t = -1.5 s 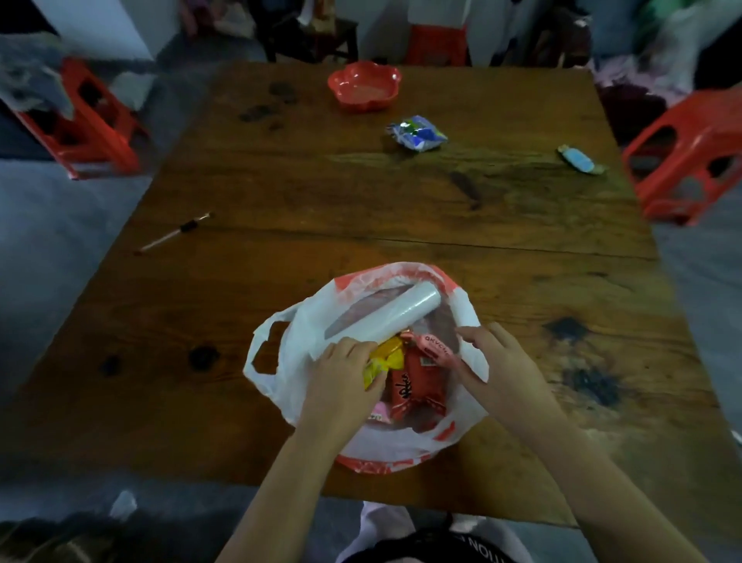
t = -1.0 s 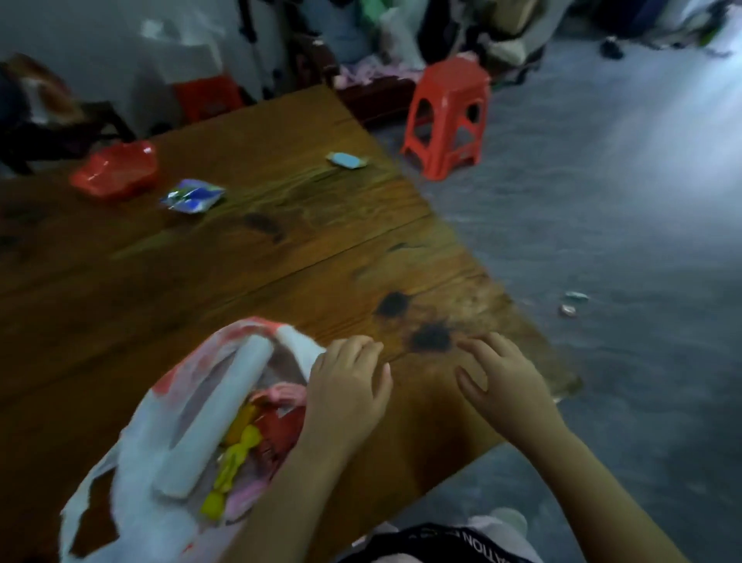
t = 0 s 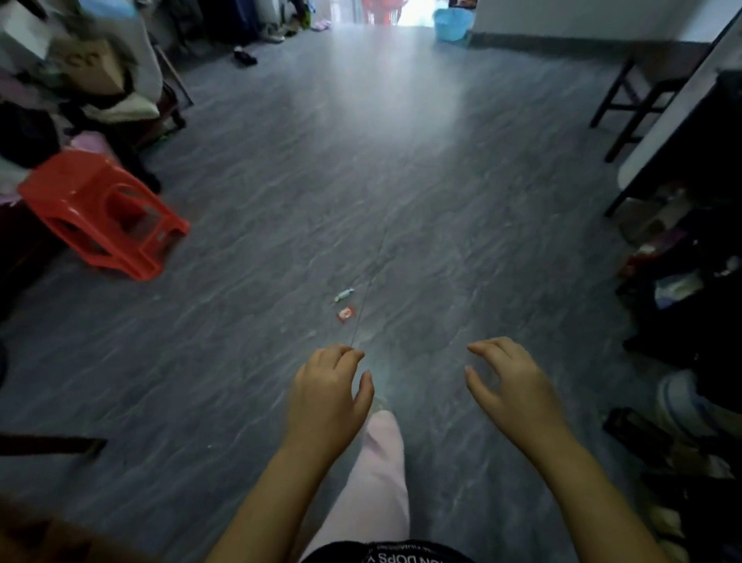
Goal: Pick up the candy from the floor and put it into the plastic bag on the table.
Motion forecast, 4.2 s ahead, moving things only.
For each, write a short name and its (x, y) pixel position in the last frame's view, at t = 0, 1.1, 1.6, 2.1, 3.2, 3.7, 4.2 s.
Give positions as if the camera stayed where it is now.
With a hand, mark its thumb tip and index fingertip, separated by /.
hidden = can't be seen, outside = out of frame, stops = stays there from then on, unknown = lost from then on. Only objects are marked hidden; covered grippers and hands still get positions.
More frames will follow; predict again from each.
light blue twist-wrapped candy: (344, 295) (344, 295) (344, 295) (344, 295) (344, 295) (331, 280) (337, 272)
left hand: (367, 373)/(360, 364) (361, 124)/(350, 139) (302, 144)/(296, 159) (321, 236)/(318, 244) (353, 313)/(350, 320) (350, 310)/(342, 318) (345, 303)/(337, 313)
right hand: (468, 368)/(471, 353) (414, 101)/(408, 96) (331, 119)/(325, 120) (335, 225)/(328, 228) (347, 296)/(339, 295) (335, 282)/(329, 282) (339, 274)/(333, 274)

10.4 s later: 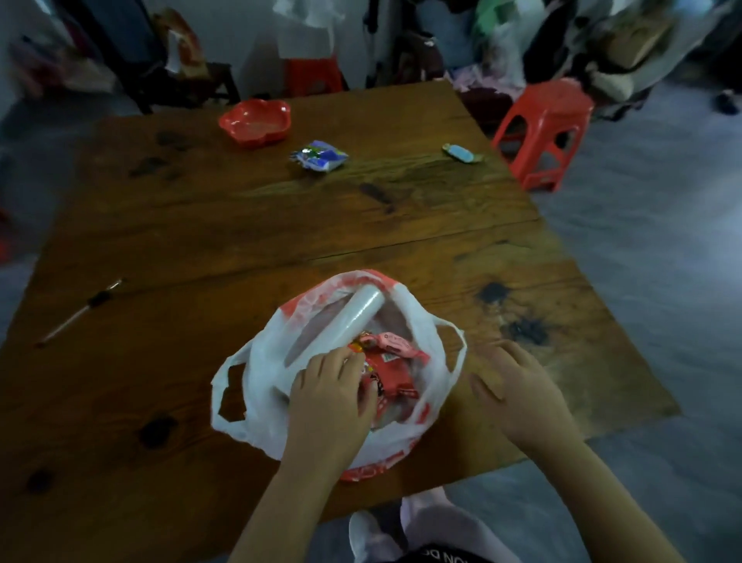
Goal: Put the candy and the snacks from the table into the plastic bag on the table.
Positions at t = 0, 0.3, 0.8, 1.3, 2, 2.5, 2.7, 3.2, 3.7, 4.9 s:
light blue twist-wrapped candy: (461, 153) (461, 153) (461, 153) (461, 153) (461, 153) (461, 153) (461, 153) (461, 153) (461, 148) (361, 160)
left hand: (372, 387)/(359, 365) (469, 396)/(456, 372) outside outside (717, 162)/(683, 167) (646, 124)/(615, 136) (583, 136)/(566, 136) (482, 148)/(463, 145) (468, 148)/(455, 149) (366, 161)/(351, 158)
right hand: (470, 372)/(471, 346) (579, 424)/(588, 401) outside outside outside (678, 96)/(658, 100) (616, 100)/(601, 97) (515, 91)/(499, 89) (481, 84)/(467, 85) (336, 146)/(305, 133)

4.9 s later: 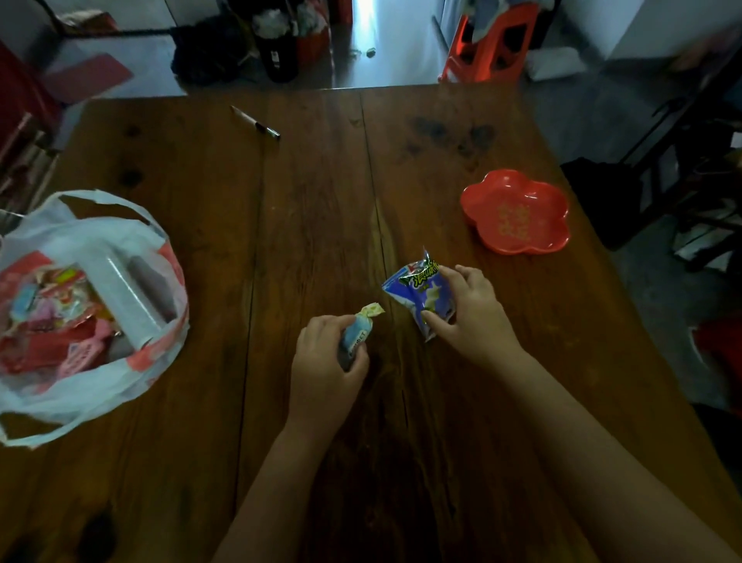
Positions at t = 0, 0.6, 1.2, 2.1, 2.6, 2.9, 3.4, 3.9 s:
light blue twist-wrapped candy: (356, 337) (355, 351) outside hidden hidden hidden outside outside
blue snack packet: (422, 295) (418, 307) (451, 448) outside outside outside outside outside
left hand: (361, 347)/(355, 319) (363, 362)/(354, 333) outside/(379, 531) unknown
right hand: (423, 309)/(441, 260) (422, 326)/(430, 272) (470, 489)/(463, 409) outside outside outside outside outside

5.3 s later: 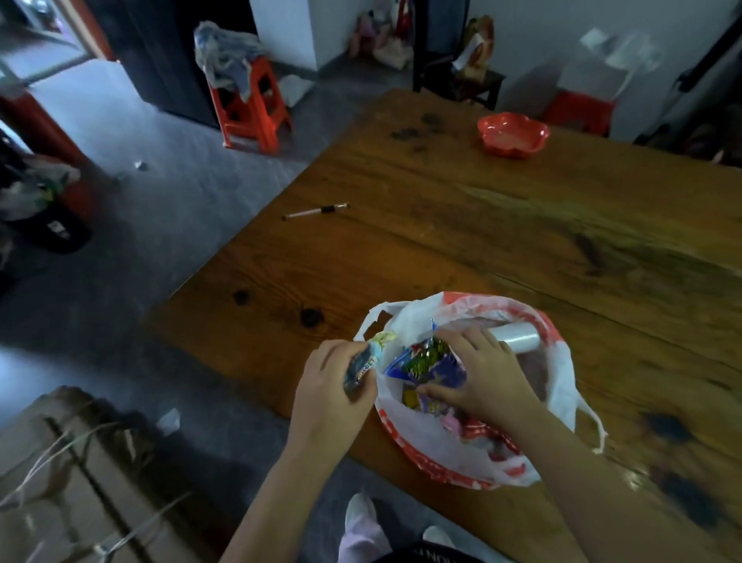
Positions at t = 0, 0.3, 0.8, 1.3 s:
light blue twist-wrapped candy: (363, 363) (397, 362) (520, 364) (531, 366)
blue snack packet: (425, 364) (437, 376) (417, 368) (417, 368)
left hand: (374, 376)/(367, 348) (408, 366)/(403, 342) (523, 368)/(525, 347) (534, 367)/(530, 348)
right hand: (414, 381)/(431, 321) (452, 381)/(471, 331) (575, 410)/(583, 383) (612, 419)/(615, 392)

